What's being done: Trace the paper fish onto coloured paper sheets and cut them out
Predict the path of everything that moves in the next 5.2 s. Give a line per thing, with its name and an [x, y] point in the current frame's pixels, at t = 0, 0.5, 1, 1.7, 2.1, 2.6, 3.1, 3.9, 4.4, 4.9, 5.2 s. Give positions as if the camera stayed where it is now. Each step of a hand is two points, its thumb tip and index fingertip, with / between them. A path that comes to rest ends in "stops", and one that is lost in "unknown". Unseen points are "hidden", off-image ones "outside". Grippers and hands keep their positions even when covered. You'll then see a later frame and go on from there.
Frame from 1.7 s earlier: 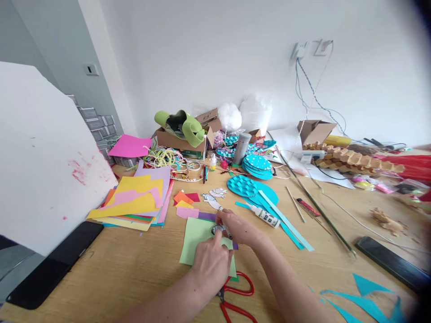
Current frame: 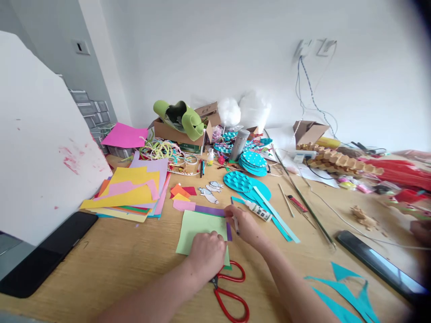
light green paper sheet: [199, 230] [199, 230] [226, 188] [192, 184] [188, 183] [189, 185] [198, 186] [208, 191] [209, 191] [211, 193] [211, 193]
red-handled scissors: [226, 287] [226, 287] [226, 287] [226, 287] [223, 288] [238, 267] [234, 233] stops
pen: [235, 218] [235, 224] [272, 219] [255, 235] [254, 222] stops
left hand: [225, 242]/[220, 247] [227, 244]/[221, 248] [213, 207]/[214, 223] [193, 198]/[193, 195] [190, 196]/[189, 193] [190, 197]/[188, 190] [198, 200]/[198, 196] [206, 206]/[207, 202] [207, 206]/[208, 202] [209, 208]/[210, 204] [210, 208]/[212, 205]
right hand: [230, 218]/[225, 217] [230, 222]/[224, 215] [252, 205]/[256, 201] [260, 231]/[248, 222] [233, 303]/[231, 286] [240, 279]/[234, 262] [222, 231]/[230, 239] [223, 227]/[226, 236] [222, 227]/[228, 236] stops

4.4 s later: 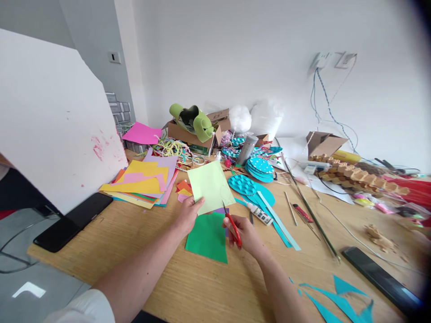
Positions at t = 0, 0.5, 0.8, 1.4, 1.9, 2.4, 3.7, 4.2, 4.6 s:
light green paper sheet: [211, 187] [213, 188] [214, 188] [216, 191] [217, 192] stops
left hand: [208, 198]/[210, 196] [210, 200]/[212, 198] [211, 200]/[213, 199] [213, 202]/[215, 202] [214, 204]/[216, 202] [214, 205]/[218, 203] [216, 206]/[219, 205] stops
right hand: [220, 219]/[226, 230] [221, 220]/[227, 230] [220, 221]/[229, 230] [221, 219]/[227, 229] [220, 218]/[225, 228] [218, 219]/[226, 229] [223, 216]/[227, 232] [225, 213]/[225, 231] [226, 213]/[228, 234]

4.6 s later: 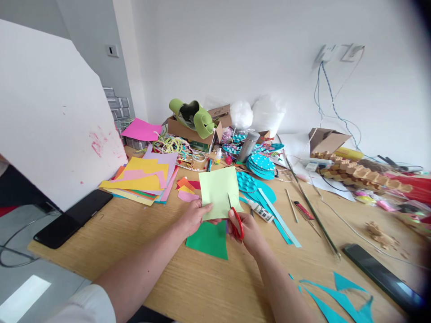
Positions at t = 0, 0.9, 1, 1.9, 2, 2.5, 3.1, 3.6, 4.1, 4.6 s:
light green paper sheet: [220, 192] [208, 183] [215, 189] [210, 187] [204, 187] [212, 191] [209, 196] [212, 192] stops
red-handled scissors: [236, 222] [251, 224] [260, 215] [248, 215] [246, 220] [235, 229] stops
left hand: [218, 205]/[220, 206] [204, 193]/[207, 193] [205, 198]/[208, 199] [208, 194]/[208, 189] [204, 191]/[202, 185] [207, 195]/[209, 189] [208, 196]/[211, 191] [211, 201]/[212, 192] [212, 202]/[212, 193] [214, 205]/[214, 195]
right hand: [227, 210]/[228, 231] [243, 215]/[238, 225] [256, 206]/[247, 213] [242, 205]/[236, 213] [236, 210]/[233, 222] [226, 221]/[226, 237] [219, 226]/[234, 235] [220, 222]/[227, 234] stops

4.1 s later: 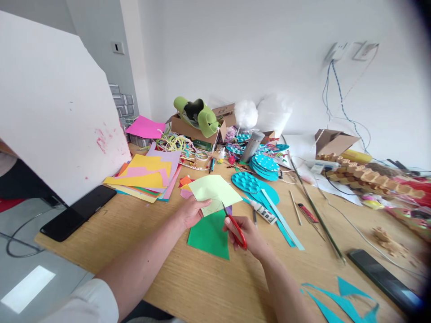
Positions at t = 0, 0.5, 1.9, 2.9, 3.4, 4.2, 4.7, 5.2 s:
light green paper sheet: [215, 193] [217, 193] [209, 189] [257, 200] [249, 199] [237, 219] [219, 210] [218, 201]
small light green paper piece: hidden hidden [212, 206] [197, 189] [193, 182] [191, 187] stops
red-handled scissors: [236, 229] [236, 228] [238, 227] [286, 213] [285, 212] [277, 213] [261, 208] [270, 211]
left hand: [215, 201]/[215, 192] [217, 204]/[217, 194] [214, 200]/[214, 190] [199, 188]/[196, 184] [191, 177]/[189, 174] [218, 192]/[221, 200] [217, 205]/[211, 211] [203, 196]/[202, 200]
right hand: [221, 221]/[225, 234] [221, 223]/[226, 234] [224, 221]/[232, 233] [271, 202]/[278, 206] [271, 201]/[277, 204] [262, 209]/[264, 208] [245, 205]/[251, 208] [257, 201]/[261, 207]

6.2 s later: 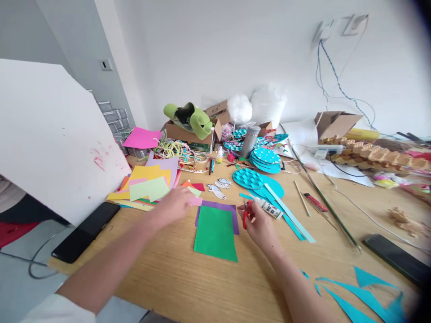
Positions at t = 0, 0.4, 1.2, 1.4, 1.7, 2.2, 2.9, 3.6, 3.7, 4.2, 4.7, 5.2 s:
red-handled scissors: [246, 214] [238, 218] [221, 191] [233, 196] [229, 216] [243, 215] [243, 217] [241, 218] [241, 218] [250, 214] [248, 214] [245, 215]
long white paper fish: [219, 194] [219, 194] [215, 193] [219, 190] [217, 205] [221, 215] [219, 213] [219, 215] [219, 217] [219, 217] [223, 217] [222, 216]
left hand: [191, 202]/[195, 202] [213, 232]/[219, 234] [212, 234]/[218, 233] [218, 229]/[221, 226] [220, 215]/[218, 221] [216, 218]/[214, 222] [212, 210]/[211, 214] [217, 220]/[220, 210] [217, 223]/[221, 212] [216, 219]/[219, 215] stops
right hand: [243, 213]/[244, 214] [237, 218]/[235, 216] [220, 192]/[221, 192] [219, 194]/[227, 196] [216, 213]/[227, 214] [229, 211]/[239, 210] [228, 216]/[237, 215] [228, 217]/[236, 217] [228, 217]/[236, 217] [241, 209]/[246, 213] [243, 210]/[246, 213] [239, 212]/[244, 216]

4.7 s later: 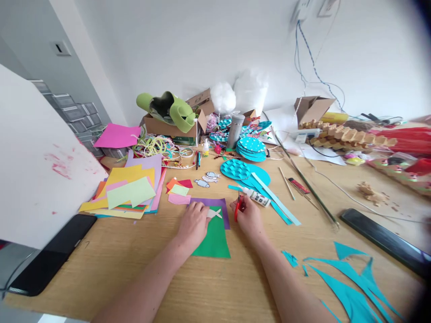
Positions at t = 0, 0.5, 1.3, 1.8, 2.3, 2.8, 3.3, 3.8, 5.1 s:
red-handled scissors: [238, 207] [235, 208] [235, 208] [223, 215] [222, 214] [222, 215] [215, 216] [228, 218] [224, 222]
long white paper fish: [213, 214] [212, 213] [208, 212] [208, 213] [208, 213] [208, 215] [205, 217] [211, 216] [213, 231]
dark green paper sheet: [212, 233] [212, 233] [212, 233] [212, 233] [212, 233] [207, 234] [208, 235] [208, 237] [205, 245]
left hand: [209, 215]/[211, 212] [209, 216]/[211, 209] [189, 212]/[201, 208] [193, 212]/[202, 203] [198, 220]/[204, 201] [199, 221]/[202, 200] [191, 213]/[203, 201] [191, 212]/[198, 199] [209, 254]/[216, 238]
right hand: [232, 203]/[236, 206] [229, 206]/[234, 209] [228, 204]/[232, 207] [225, 219]/[218, 213] [225, 219]/[217, 215] [222, 219]/[216, 215] [218, 220]/[211, 217] [219, 212]/[223, 212] [221, 223]/[221, 222]

